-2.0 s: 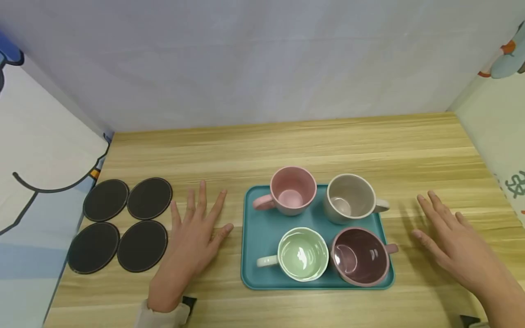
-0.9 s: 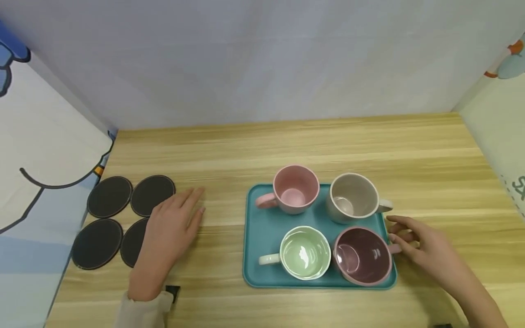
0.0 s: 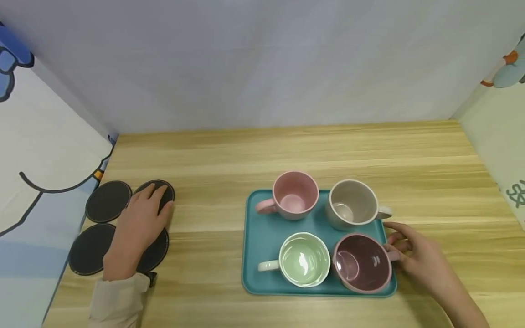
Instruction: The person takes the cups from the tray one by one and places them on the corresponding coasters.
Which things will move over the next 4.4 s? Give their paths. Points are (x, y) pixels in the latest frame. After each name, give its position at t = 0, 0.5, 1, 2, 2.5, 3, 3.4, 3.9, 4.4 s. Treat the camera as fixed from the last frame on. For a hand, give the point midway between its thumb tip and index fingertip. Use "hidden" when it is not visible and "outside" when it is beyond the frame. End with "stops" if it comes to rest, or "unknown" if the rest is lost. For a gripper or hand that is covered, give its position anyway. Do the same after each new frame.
round black coaster: (153, 200) (154, 199) (155, 198) (161, 190) (163, 189) (169, 182) (177, 175) (186, 166) (201, 160)
left hand: (173, 192) (173, 194) (174, 193) (167, 187) (163, 189) (168, 182) (175, 175) (185, 167) (199, 161)

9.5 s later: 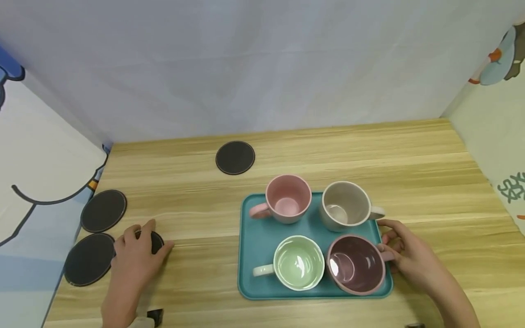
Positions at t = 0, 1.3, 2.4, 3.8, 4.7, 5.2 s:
round black coaster: (139, 258) (141, 255) (158, 229) (174, 194) (180, 174) (183, 166)
left hand: (167, 227) (158, 241) (172, 219) (180, 188) (186, 170) (188, 162)

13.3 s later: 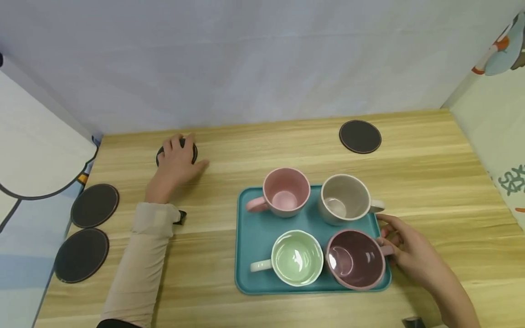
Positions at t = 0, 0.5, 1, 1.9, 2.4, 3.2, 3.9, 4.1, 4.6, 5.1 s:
round black coaster: (176, 156) (178, 155) (178, 154) (187, 153) (201, 152) (222, 151) (237, 151) (244, 151) (255, 151) (262, 150)
left hand: (202, 147) (183, 150) (180, 155) (187, 153) (202, 151) (221, 151) (236, 150) (241, 150) (252, 150) (259, 149)

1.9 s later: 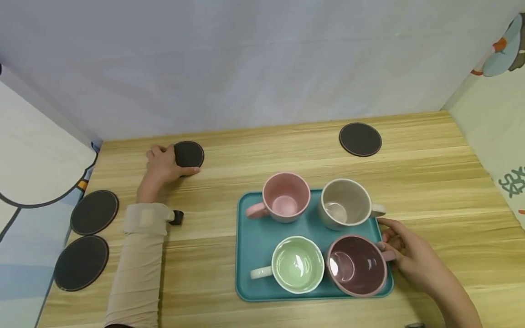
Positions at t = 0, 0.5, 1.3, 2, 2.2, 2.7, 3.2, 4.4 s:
round black coaster: (186, 158) (201, 156) (222, 155) (237, 155) (244, 155) (255, 155) (262, 154) (274, 151)
left hand: (187, 157) (201, 155) (221, 155) (236, 154) (241, 154) (252, 154) (259, 152) (272, 149)

